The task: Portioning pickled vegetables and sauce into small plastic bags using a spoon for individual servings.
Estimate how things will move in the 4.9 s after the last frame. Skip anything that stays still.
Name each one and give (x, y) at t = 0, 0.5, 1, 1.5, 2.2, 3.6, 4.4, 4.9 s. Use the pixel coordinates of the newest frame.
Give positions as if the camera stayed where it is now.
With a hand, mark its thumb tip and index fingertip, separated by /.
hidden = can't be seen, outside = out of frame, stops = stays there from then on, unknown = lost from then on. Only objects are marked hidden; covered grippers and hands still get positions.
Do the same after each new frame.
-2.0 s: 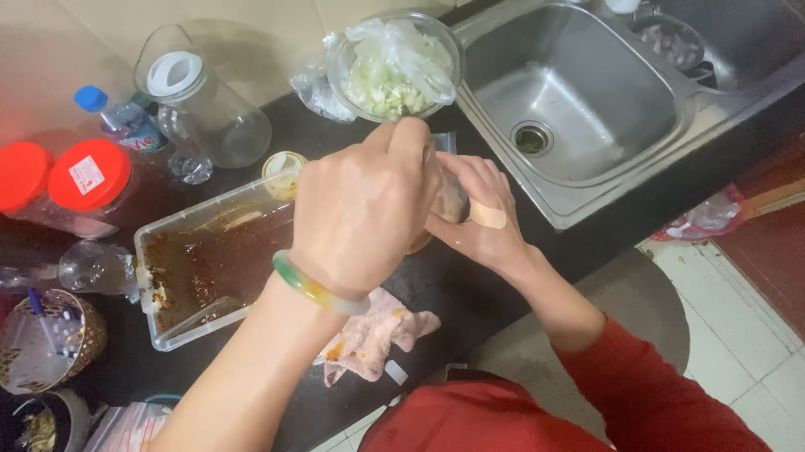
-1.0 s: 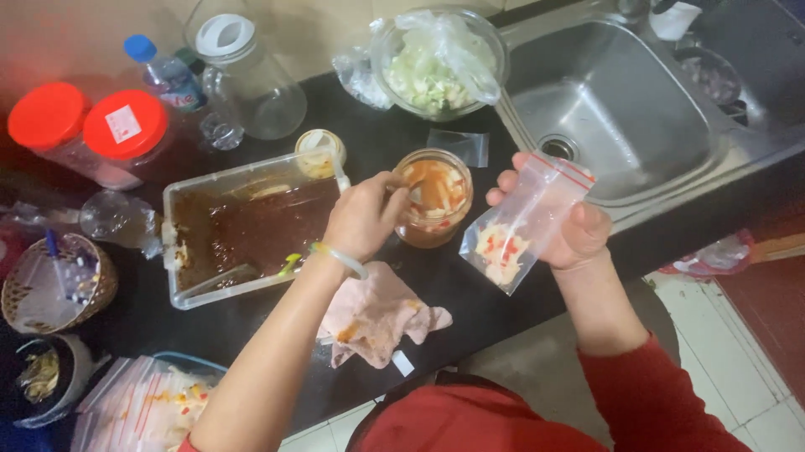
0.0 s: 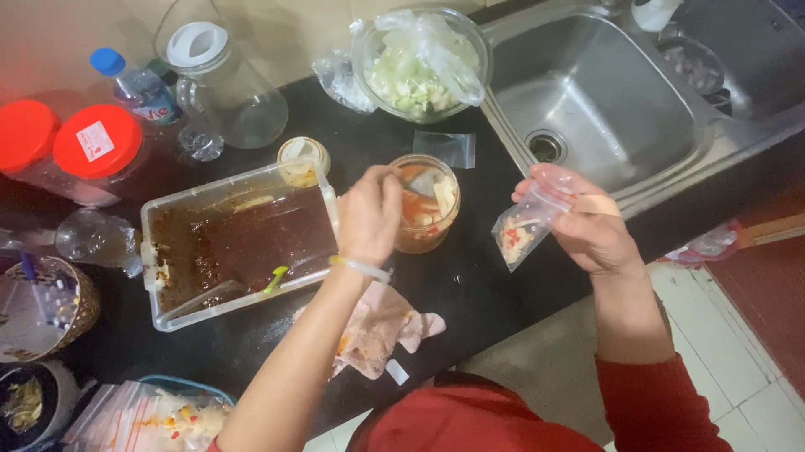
metal spoon: (415, 187) (426, 192) (396, 188) (454, 185) (378, 198) stops
green plastic spoon: (275, 279) (275, 279) (275, 279) (275, 279) hidden (235, 237) (192, 243) (210, 315)
small clear zip bag with pickles: (531, 222) (514, 221) (490, 219) (471, 199) (478, 221) (354, 266) (328, 257) (321, 259)
left hand: (391, 177)/(401, 177) (406, 187)/(417, 184) (355, 187)/(370, 184) (432, 230)/(451, 205) (298, 278)/(283, 241) (184, 235)/(208, 228) (110, 251)/(145, 243) (174, 393)/(192, 358)
right hand: (556, 221)/(535, 168) (519, 228)/(517, 176) (477, 238)/(489, 184) (452, 227)/(474, 171) (466, 239)/(479, 180) (352, 297)/(347, 236) (320, 291)/(320, 228) (314, 286)/(317, 229)

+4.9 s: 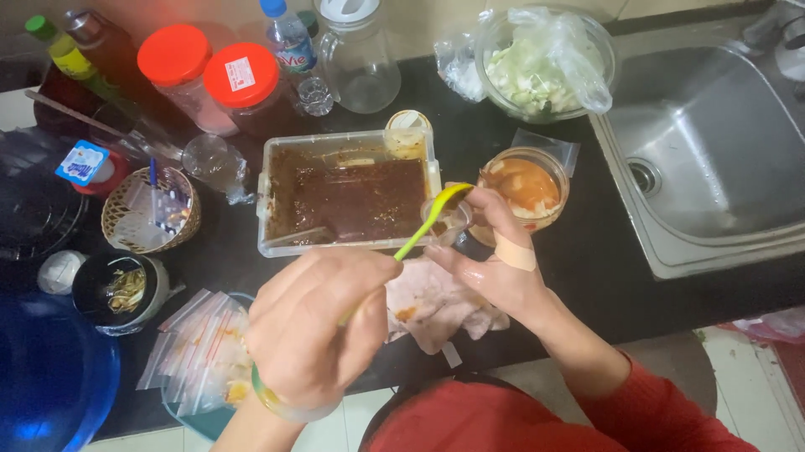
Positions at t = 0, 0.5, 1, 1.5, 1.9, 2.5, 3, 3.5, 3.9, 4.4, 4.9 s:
green plastic spoon: (418, 234) (415, 230) (355, 194) hidden hidden hidden hidden hidden (407, 230) stops
small clear zip bag with pickles: (445, 223) (448, 224) (446, 223) (469, 222) (470, 236) (458, 234) (458, 235) (450, 248) (437, 266) (309, 331) (225, 396)
left hand: (374, 293)/(387, 268) (362, 284)/(381, 268) (294, 203)/(317, 197) (411, 226)/(419, 217) (467, 255)/(463, 171) (447, 232)/(459, 164) (440, 285)/(426, 198) (447, 251)/(442, 237) (422, 274)/(417, 267) (294, 349)/(287, 338) (198, 414)/(205, 408)
right hand: (432, 247)/(449, 194) (433, 249)/(453, 192) (426, 254)/(444, 187) (449, 252)/(475, 186) (461, 261)/(463, 211) (446, 258)/(454, 207) (452, 256)/(469, 200) (448, 276)/(469, 208) (450, 257)/(455, 252) (313, 325)/(320, 317) (229, 378)/(222, 375)

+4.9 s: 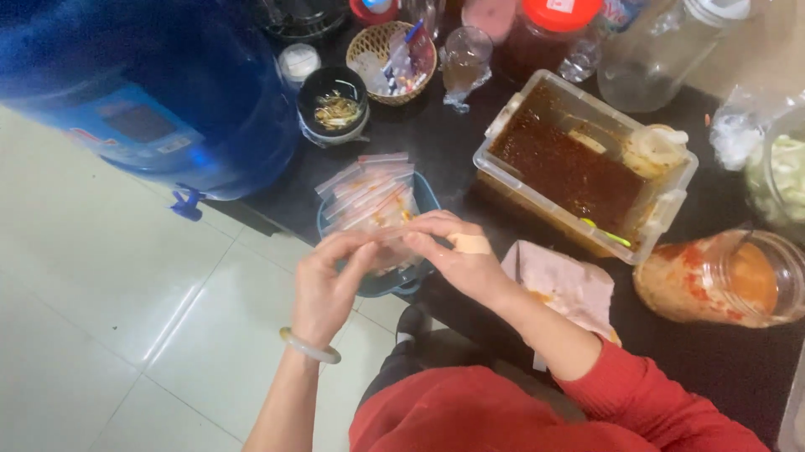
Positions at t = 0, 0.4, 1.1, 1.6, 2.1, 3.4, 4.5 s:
small clear zip bag with pickles: (391, 247) (410, 290) stops
empty small clear zip bag: (780, 263) (780, 263) (780, 263) (753, 260) (782, 386) (605, 324) (683, 367)
left hand: (375, 245)/(380, 244) (333, 231)/(318, 205) (724, 239)/(722, 233) (673, 320)/(680, 319) (770, 414)/(774, 393) (586, 306)/(591, 294) (653, 382)/(641, 376)
right hand: (407, 237)/(402, 230) (517, 322)/(511, 313) (703, 365)/(705, 353) (802, 283)/(781, 285) (776, 400)/(773, 402) (610, 339)/(607, 347) (640, 396)/(623, 320)

